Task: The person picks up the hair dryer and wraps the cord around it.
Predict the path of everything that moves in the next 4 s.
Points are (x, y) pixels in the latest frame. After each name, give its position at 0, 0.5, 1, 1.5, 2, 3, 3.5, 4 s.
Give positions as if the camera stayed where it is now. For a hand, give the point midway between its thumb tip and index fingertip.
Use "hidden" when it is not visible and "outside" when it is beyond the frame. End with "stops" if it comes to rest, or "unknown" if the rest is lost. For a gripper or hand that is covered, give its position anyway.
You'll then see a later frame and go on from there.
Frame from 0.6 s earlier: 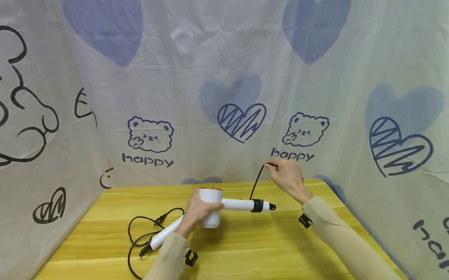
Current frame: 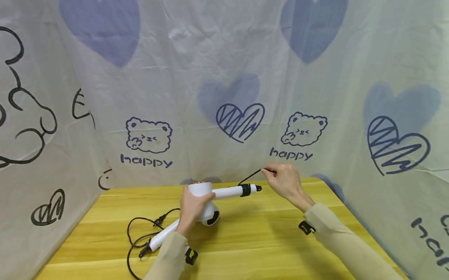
white hair dryer with black cord: (216, 194) (211, 188) (210, 187) (209, 184) (215, 188) (223, 203) (226, 204) (229, 206)
left hand: (204, 187) (199, 183) (197, 183) (199, 182) (208, 185) (215, 194) stops
right hand: (259, 169) (256, 185) (255, 200) (257, 202) (263, 203) (263, 174) (260, 173) (256, 177)

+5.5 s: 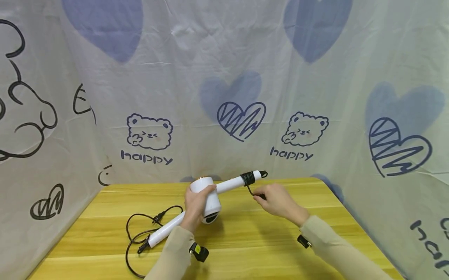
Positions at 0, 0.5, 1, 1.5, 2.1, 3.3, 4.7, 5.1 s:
white hair dryer with black cord: (219, 189) (222, 191) (228, 194) (239, 193) (243, 201) (253, 211) stops
left hand: (207, 182) (211, 185) (217, 189) (226, 188) (231, 196) (243, 205) (233, 203) (227, 205)
right hand: (249, 194) (249, 190) (250, 184) (257, 178) (261, 182) (270, 212) (269, 204) (274, 200)

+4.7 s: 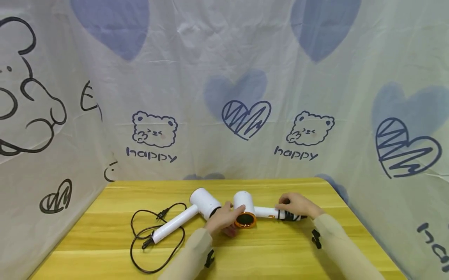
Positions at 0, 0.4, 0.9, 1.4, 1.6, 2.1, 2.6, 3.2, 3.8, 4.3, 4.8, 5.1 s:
white hair dryer with black cord: (197, 208) (197, 208) (197, 208) (197, 208) (197, 208) (197, 208) (196, 208) (201, 207) (210, 189) (224, 188) (238, 199) (252, 195)
left hand: (237, 202) (231, 203) (218, 206) (204, 209) (195, 211) (186, 218) (187, 213) (192, 216) (209, 199) (221, 197) (225, 203) (218, 199)
right hand: (273, 203) (277, 199) (275, 198) (266, 204) (260, 206) (253, 213) (253, 215) (249, 217) (235, 211) (236, 191) (243, 189) (259, 189)

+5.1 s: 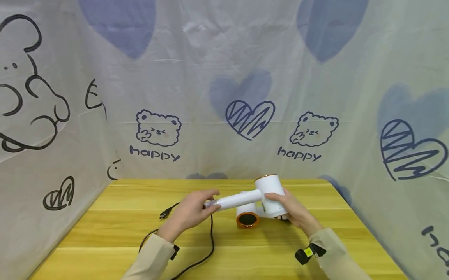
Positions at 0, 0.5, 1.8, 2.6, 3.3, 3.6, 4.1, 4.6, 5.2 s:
white hair dryer with black cord: (255, 195) (264, 184) (268, 188) (265, 179) (270, 185) (273, 187) (273, 183) (279, 172) (278, 180)
left hand: (222, 199) (206, 189) (218, 191) (222, 192) (222, 186) (225, 186) (227, 189) (226, 191) (215, 180)
right hand: (263, 189) (271, 184) (274, 183) (273, 172) (275, 175) (278, 179) (281, 180) (286, 168) (286, 172)

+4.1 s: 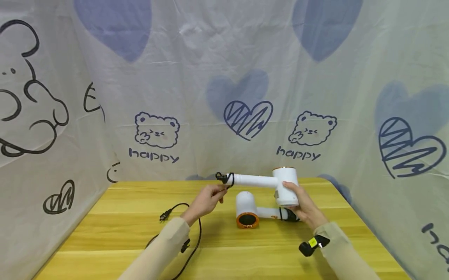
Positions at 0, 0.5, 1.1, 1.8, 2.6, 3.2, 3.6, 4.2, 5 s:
white hair dryer with black cord: (272, 183) (278, 172) (277, 180) (272, 190) (276, 176) (275, 173) (276, 173) (271, 180) (276, 187)
left hand: (226, 190) (225, 191) (214, 181) (214, 171) (223, 186) (226, 189) (222, 194) (212, 176) (210, 180)
right hand: (280, 179) (285, 168) (285, 171) (278, 180) (282, 176) (284, 168) (283, 168) (279, 170) (281, 182)

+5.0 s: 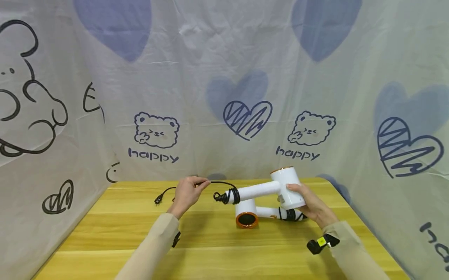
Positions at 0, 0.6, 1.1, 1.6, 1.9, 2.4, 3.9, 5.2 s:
white hair dryer with black cord: (275, 187) (276, 179) (279, 177) (272, 177) (269, 181) (271, 186) (278, 177) (270, 179)
left hand: (210, 180) (222, 189) (227, 195) (225, 195) (221, 191) (212, 181) (222, 196) (219, 193)
right hand: (280, 182) (281, 179) (286, 174) (282, 169) (278, 170) (277, 171) (283, 176) (280, 170)

